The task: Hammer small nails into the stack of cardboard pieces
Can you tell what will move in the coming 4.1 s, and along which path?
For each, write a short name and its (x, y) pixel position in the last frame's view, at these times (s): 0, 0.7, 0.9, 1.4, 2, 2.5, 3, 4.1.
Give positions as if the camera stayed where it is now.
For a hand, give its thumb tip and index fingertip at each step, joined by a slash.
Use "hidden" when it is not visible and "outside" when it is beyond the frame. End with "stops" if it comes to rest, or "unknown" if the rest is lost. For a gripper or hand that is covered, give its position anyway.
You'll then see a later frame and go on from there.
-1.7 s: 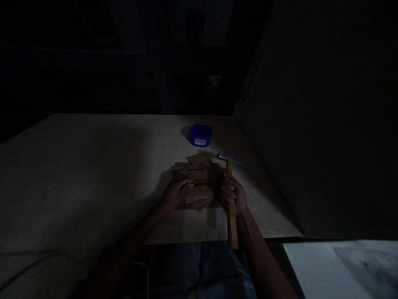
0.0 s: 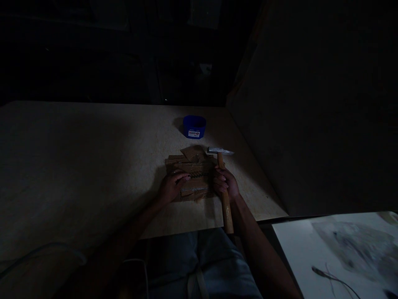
wooden-handled hammer: (224, 183) (229, 187) (222, 199) (217, 200) (216, 202) (233, 205) (249, 229) (275, 232)
stack of cardboard pieces: (192, 174) (192, 175) (195, 175) (196, 174) (196, 175) (195, 175) (196, 174) (237, 167)
left hand: (188, 177)/(191, 177) (187, 179)/(191, 178) (187, 180)/(192, 179) (187, 181)/(191, 184) (188, 180)/(191, 183) (189, 179)/(191, 177) (184, 177)/(184, 169) (232, 185)/(224, 156)
right hand: (218, 171)/(217, 168) (217, 178)/(217, 177) (210, 195)/(212, 197) (204, 196)/(204, 196) (204, 196)/(201, 193) (225, 192)/(226, 196) (243, 220)/(242, 223) (275, 234)/(261, 219)

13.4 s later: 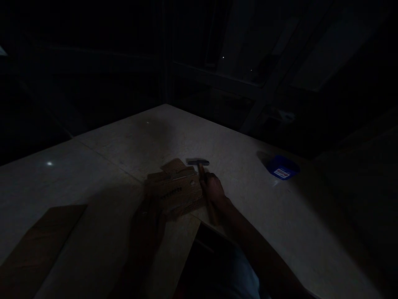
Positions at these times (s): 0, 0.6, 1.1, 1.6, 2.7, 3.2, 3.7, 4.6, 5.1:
wooden-handled hammer: (206, 186) (198, 183) (189, 181) stops
stack of cardboard pieces: (173, 190) (170, 190) (164, 193) stops
left hand: (164, 211)/(157, 194) (159, 209)/(152, 193) (163, 210)/(153, 195) (171, 213)/(169, 198) stops
right hand: (202, 180)/(203, 179) (195, 175)/(194, 175) (170, 191)/(170, 183) (171, 195)/(160, 198) (174, 177)/(171, 178) (174, 193)/(164, 193) (177, 194)/(163, 184) (174, 191)/(168, 189) (183, 165)/(178, 165)

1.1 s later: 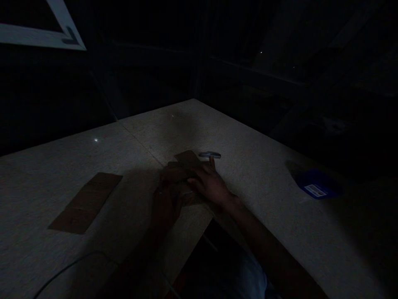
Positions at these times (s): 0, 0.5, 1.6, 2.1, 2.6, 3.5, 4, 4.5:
left hand: (181, 195)/(174, 180) (187, 200)/(187, 186) stops
right hand: (190, 180)/(190, 172) (189, 184)/(179, 184) (194, 168)/(191, 168) (192, 183)/(182, 180) (195, 184)/(183, 172) (192, 181)/(187, 178) (203, 159)/(198, 158) (186, 170)/(183, 168)

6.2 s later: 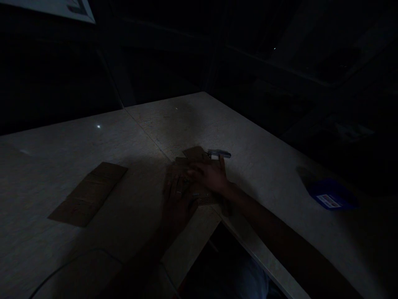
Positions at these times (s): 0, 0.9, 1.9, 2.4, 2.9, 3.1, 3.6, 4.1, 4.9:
left hand: (196, 198)/(194, 184) (196, 199)/(195, 185) (195, 198)/(195, 184) (196, 198)/(192, 182) (196, 198)/(190, 180) (196, 198)/(189, 180) (196, 197)/(190, 182) (196, 196)/(187, 179) (194, 194)/(187, 183)
right hand: (190, 170)/(189, 167) (194, 169)/(187, 170) (198, 191)/(190, 188) (198, 189)/(191, 189) (200, 185)/(193, 180) (204, 171)/(200, 167) (212, 158)/(209, 159) (223, 166)/(218, 164) (223, 175)/(219, 176)

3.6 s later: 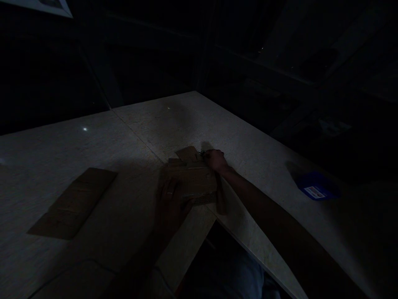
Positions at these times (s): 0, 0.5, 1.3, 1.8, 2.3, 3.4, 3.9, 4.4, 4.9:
stack of cardboard pieces: (188, 178) (190, 178) (190, 180) (190, 185) (191, 178) (185, 174) (183, 173) (180, 172) (185, 177)
torn brown cardboard piece: hidden (193, 180) (193, 182) (204, 165) (228, 149) (198, 192) (199, 192) (203, 190) (236, 191)
left hand: (191, 199)/(184, 183) (190, 198)/(181, 181) (188, 195)/(181, 184) (184, 192)/(171, 173) (189, 197)/(182, 181) (180, 194)/(176, 183) (180, 192)/(173, 181) (170, 188)/(172, 181) (177, 188)/(171, 180)
right hand: (206, 158)/(202, 159) (216, 165)/(211, 164) (216, 175)/(212, 175) (228, 163)/(226, 159) (235, 163)/(235, 156) (207, 172)/(207, 169) (208, 172)/(210, 171) (213, 170)/(213, 167) (247, 181)/(246, 176)

